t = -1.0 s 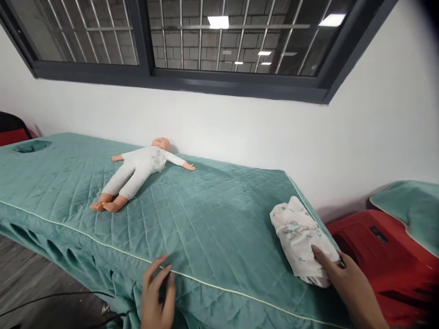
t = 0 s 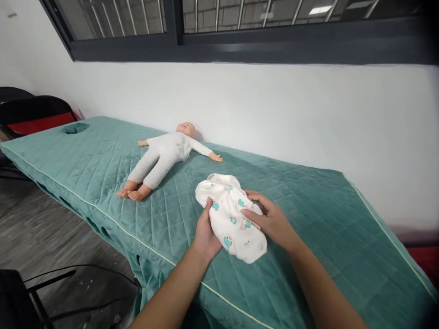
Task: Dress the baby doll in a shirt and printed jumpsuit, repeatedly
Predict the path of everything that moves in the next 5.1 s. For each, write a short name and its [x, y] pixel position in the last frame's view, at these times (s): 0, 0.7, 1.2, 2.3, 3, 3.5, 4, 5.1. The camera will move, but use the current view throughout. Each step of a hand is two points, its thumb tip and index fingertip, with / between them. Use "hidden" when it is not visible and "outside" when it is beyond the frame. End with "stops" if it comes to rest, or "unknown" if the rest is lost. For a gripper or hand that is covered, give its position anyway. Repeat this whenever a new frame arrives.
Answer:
white printed baby shirt: [230, 218] [224, 219] [227, 219] [226, 221] [229, 219] [232, 220] [230, 221] [238, 235]
white jumpsuit with teal print: hidden hidden hidden [273, 248] [373, 256] [406, 288] outside outside
left hand: [213, 197]/[235, 195] [206, 199]/[223, 190] [205, 198]/[225, 191] [210, 200]/[231, 196] [206, 201]/[226, 196] [207, 203]/[222, 197] [206, 202]/[222, 196] [232, 227]/[241, 200]
right hand: [244, 209]/[243, 201] [258, 210]/[257, 205] [311, 200]/[317, 200] [251, 226]/[257, 231] [387, 253]/[374, 246] unknown

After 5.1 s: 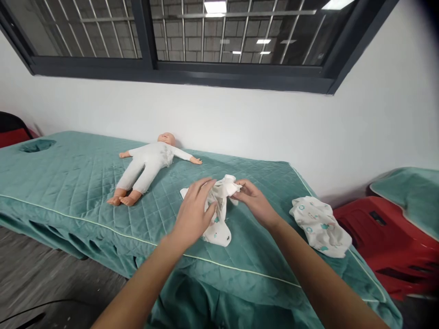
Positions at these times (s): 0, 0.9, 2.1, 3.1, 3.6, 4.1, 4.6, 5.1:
white printed baby shirt: [219, 208] [231, 187] [249, 189] [248, 193] [233, 211] [231, 215] [229, 213] [231, 210]
left hand: [214, 201]/[218, 182] [215, 158]/[213, 139] [220, 161]/[217, 160] [187, 173]/[189, 169] [199, 183]/[201, 180] [220, 190]/[215, 183] [222, 188]/[216, 177] [222, 186]/[216, 177]
right hand: [233, 192]/[233, 188] [261, 156]/[252, 156] [314, 170]/[305, 174] [310, 190]/[300, 184] [266, 191]/[263, 183] [238, 195]/[243, 193] [235, 193]/[233, 189] [238, 189]/[248, 178]

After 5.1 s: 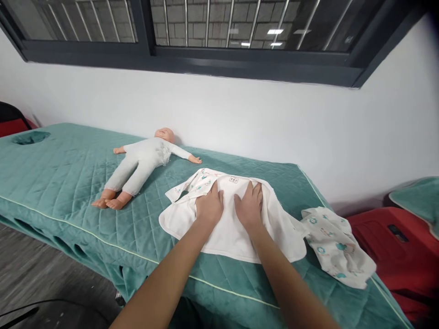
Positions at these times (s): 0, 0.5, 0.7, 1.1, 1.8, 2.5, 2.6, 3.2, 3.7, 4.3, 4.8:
white printed baby shirt: [230, 219] [233, 196] [232, 195] [232, 195] [231, 194] [232, 195] [232, 194] [230, 191] [230, 191] [235, 191] [239, 192]
left hand: [221, 190]/[215, 179] [225, 176]/[218, 167] [224, 175]/[216, 167] [224, 174]/[217, 166] [223, 172]/[218, 166] [224, 178]/[215, 173] [224, 181]/[215, 174] [226, 195]/[217, 186] [177, 185]/[178, 176] [177, 166]/[176, 172] [186, 178]/[183, 178]
right hand: [239, 194]/[251, 182] [240, 179]/[251, 171] [239, 177]/[250, 169] [238, 178]/[249, 172] [238, 177]/[249, 170] [237, 177]/[247, 173] [236, 179]/[246, 174] [233, 200]/[239, 189] [228, 212]/[232, 193] [212, 174]/[212, 171] [216, 172]/[217, 170]

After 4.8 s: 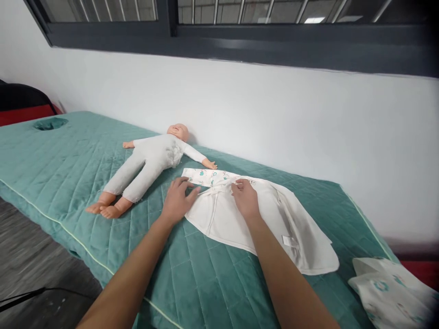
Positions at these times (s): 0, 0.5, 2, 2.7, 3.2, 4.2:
white printed baby shirt: [261, 215] [258, 215] [253, 218] [250, 218] [250, 221] [250, 216]
left hand: [196, 188]/[192, 187] [197, 200]/[196, 205] [240, 241]/[244, 228] [232, 224]/[230, 227] [189, 207]/[185, 201] [224, 230]/[231, 226]
right hand: [234, 184]/[235, 182] [228, 185]/[232, 181] [239, 185]/[242, 180] [241, 180]/[245, 175] [244, 175]/[244, 172] [299, 216]/[307, 222]

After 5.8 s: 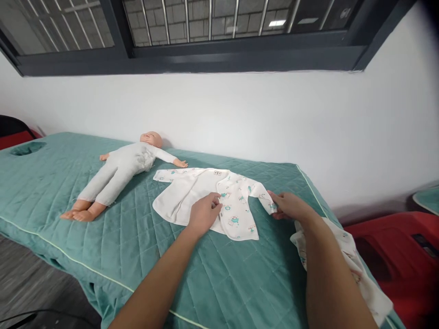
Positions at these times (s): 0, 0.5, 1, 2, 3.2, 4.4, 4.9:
white printed baby shirt: [216, 192] [216, 192] [214, 189] [211, 190] [215, 204] stops
left hand: [220, 204]/[222, 197] [220, 204]/[222, 199] [218, 203]/[221, 196] [219, 201]/[223, 199] [210, 192]/[211, 185] [194, 195]/[204, 186] [108, 157]/[111, 157]
right hand: [266, 192]/[272, 206] [271, 196]/[275, 199] [266, 185]/[265, 184] [224, 194]/[224, 194] [219, 195]/[221, 185] [208, 189]/[209, 181] [151, 137]/[165, 135]

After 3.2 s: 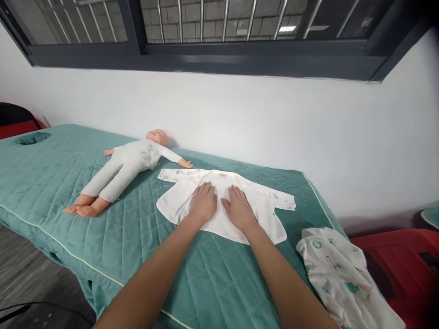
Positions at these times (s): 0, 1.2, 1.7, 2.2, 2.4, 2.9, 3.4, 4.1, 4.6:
baby doll with white cloth body: [136, 157] [136, 157] [136, 153] [135, 151] [152, 150] [220, 182] [219, 186] [227, 190] [235, 195]
white printed baby shirt: [220, 205] [220, 205] [220, 205] [220, 205] [220, 205] [220, 205] [220, 205] [198, 209] [199, 207]
left hand: [215, 195]/[216, 188] [200, 197]/[210, 189] [114, 153]/[117, 153] [115, 151]/[127, 155] [131, 154]/[144, 154] [204, 186]/[207, 176] [198, 182]/[201, 181] [195, 179]/[195, 179] [180, 172]/[183, 173]
right hand: [224, 199]/[226, 189] [214, 192]/[214, 184] [158, 135]/[171, 134] unknown

